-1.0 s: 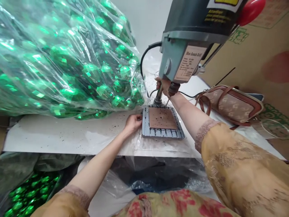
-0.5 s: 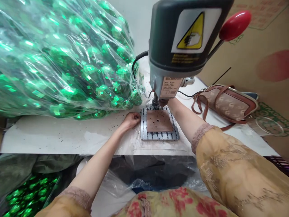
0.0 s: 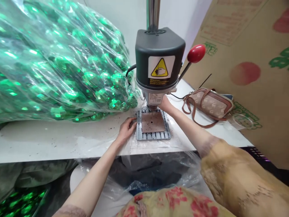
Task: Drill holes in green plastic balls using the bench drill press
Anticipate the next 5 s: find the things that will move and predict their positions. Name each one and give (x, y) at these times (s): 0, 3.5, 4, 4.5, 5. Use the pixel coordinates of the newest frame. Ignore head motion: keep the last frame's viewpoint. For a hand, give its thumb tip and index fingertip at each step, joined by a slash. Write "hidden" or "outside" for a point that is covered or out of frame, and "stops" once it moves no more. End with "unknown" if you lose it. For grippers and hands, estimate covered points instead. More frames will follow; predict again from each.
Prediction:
left hand: (136, 122)/(137, 119) (151, 105)/(150, 103) (129, 117)/(134, 125) (131, 115)/(132, 111) (119, 122)/(120, 114)

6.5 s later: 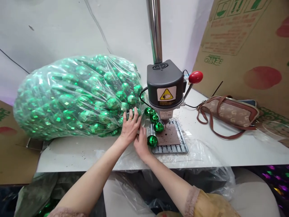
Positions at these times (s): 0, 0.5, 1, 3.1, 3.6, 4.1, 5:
large clear bag of green balls: (80, 98) (98, 103) stops
open clear plastic bag: (176, 181) (176, 181) (176, 181) (176, 184) (176, 187) (177, 195) (174, 191)
green faceted plastic ball: (153, 142) (150, 145) (147, 144) (158, 177) (160, 198) (147, 215) (157, 133)
left hand: (139, 121)/(142, 116) (144, 142)/(148, 135) (151, 148)/(153, 143) (160, 185)/(162, 177) (165, 203)/(164, 195) (155, 215)/(155, 208) (156, 131)/(156, 128)
right hand: (136, 135)/(137, 124) (145, 159)/(140, 149) (176, 124)/(171, 120) (175, 161)/(175, 157) unknown

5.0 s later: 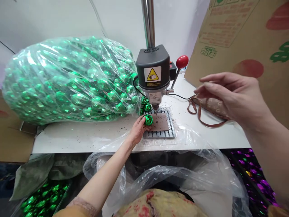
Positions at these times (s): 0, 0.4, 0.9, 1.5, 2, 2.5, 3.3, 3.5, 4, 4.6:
drill feed lever with red knob: (182, 61) (182, 61) (182, 61) (181, 61) (183, 75) (184, 93) (183, 100) (183, 101) (183, 103) (182, 84)
green faceted plastic ball: (148, 121) (153, 117) (155, 117) (154, 117) stops
left hand: (146, 116)/(147, 115) (154, 117)/(151, 111) (159, 122)/(156, 113) stops
right hand: (204, 83)/(201, 80) (195, 50)/(193, 44) (186, 49)/(186, 44) (175, 36)/(177, 56) (177, 52)/(182, 81) (177, 77)/(183, 102) (177, 90)/(183, 109) (177, 93)/(182, 110) (178, 95)/(184, 110) (179, 69)/(181, 93)

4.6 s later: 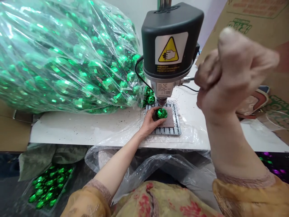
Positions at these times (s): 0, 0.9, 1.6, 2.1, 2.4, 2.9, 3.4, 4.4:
drill feed lever with red knob: (221, 69) (225, 44) (229, 42) (241, 37) (238, 39) (233, 43) (239, 40) (237, 42)
green faceted plastic ball: (162, 113) (156, 167) (171, 152) stops
green faceted plastic ball: (151, 99) (151, 99) (150, 97) (150, 97) (151, 100) (150, 104) (154, 111) (165, 115)
left hand: (166, 119)/(160, 108) (155, 160)/(154, 157) (150, 104)/(156, 100) (152, 101)/(151, 96) (152, 103)/(151, 98) (153, 104)/(151, 97) (153, 112)/(150, 102) (167, 118)/(161, 108)
right hand: (223, 40)/(215, 85) (225, 1)/(225, 46) outside/(218, 51) unknown

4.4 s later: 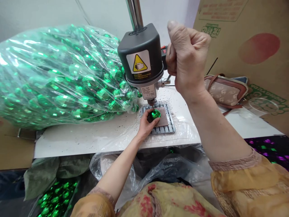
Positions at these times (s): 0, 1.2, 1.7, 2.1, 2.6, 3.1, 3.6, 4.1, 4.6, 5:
drill feed lever with red knob: (182, 53) (180, 90) (181, 97) (180, 83) (178, 61) (178, 59) (180, 59) (180, 58) (180, 59) (183, 58)
green faceted plastic ball: (154, 115) (150, 113) (149, 113) (149, 113) (148, 115) (151, 160) (143, 154) stops
green faceted plastic ball: hidden hidden hidden hidden hidden hidden (135, 108) (139, 111) (148, 114) (151, 114)
left hand: (159, 118)/(154, 109) (159, 118)/(153, 110) (159, 118)/(153, 110) (159, 118)/(153, 110) (159, 118)/(152, 111) (155, 167)/(160, 162) (137, 115)/(142, 108) (143, 112)/(139, 106) (151, 118)/(148, 110) (155, 118)/(151, 110)
right hand: outside/(174, 59) (176, 74)/(179, 101) (175, 84)/(181, 103) unknown

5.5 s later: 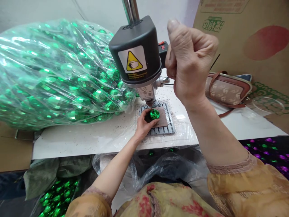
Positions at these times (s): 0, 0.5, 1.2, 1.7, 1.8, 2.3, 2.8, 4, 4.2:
drill feed lever with red knob: (183, 55) (182, 87) (181, 100) (181, 90) (179, 75) (178, 68) (178, 47) (166, 55) (166, 55)
green faceted plastic ball: (154, 115) (154, 115) (154, 115) (154, 115) (153, 115) (148, 159) (150, 156) hidden hidden
green faceted plastic ball: (135, 95) (135, 95) (135, 95) (135, 95) (135, 95) (135, 95) hidden hidden (163, 96)
left hand: (159, 119)/(152, 109) (159, 119)/(153, 110) (160, 119)/(153, 110) (159, 119)/(153, 110) (158, 119)/(151, 110) (152, 169)/(156, 160) (133, 127)/(136, 126) (134, 123)/(131, 121) (141, 126)/(140, 123)
right hand: outside/(175, 65) (177, 66)/(178, 98) (175, 87)/(178, 108) (173, 70)/(177, 100) (175, 50)/(177, 87) (174, 41)/(177, 79) (164, 7)/(168, 43) (155, 84)/(156, 75) (162, 100)/(163, 88)

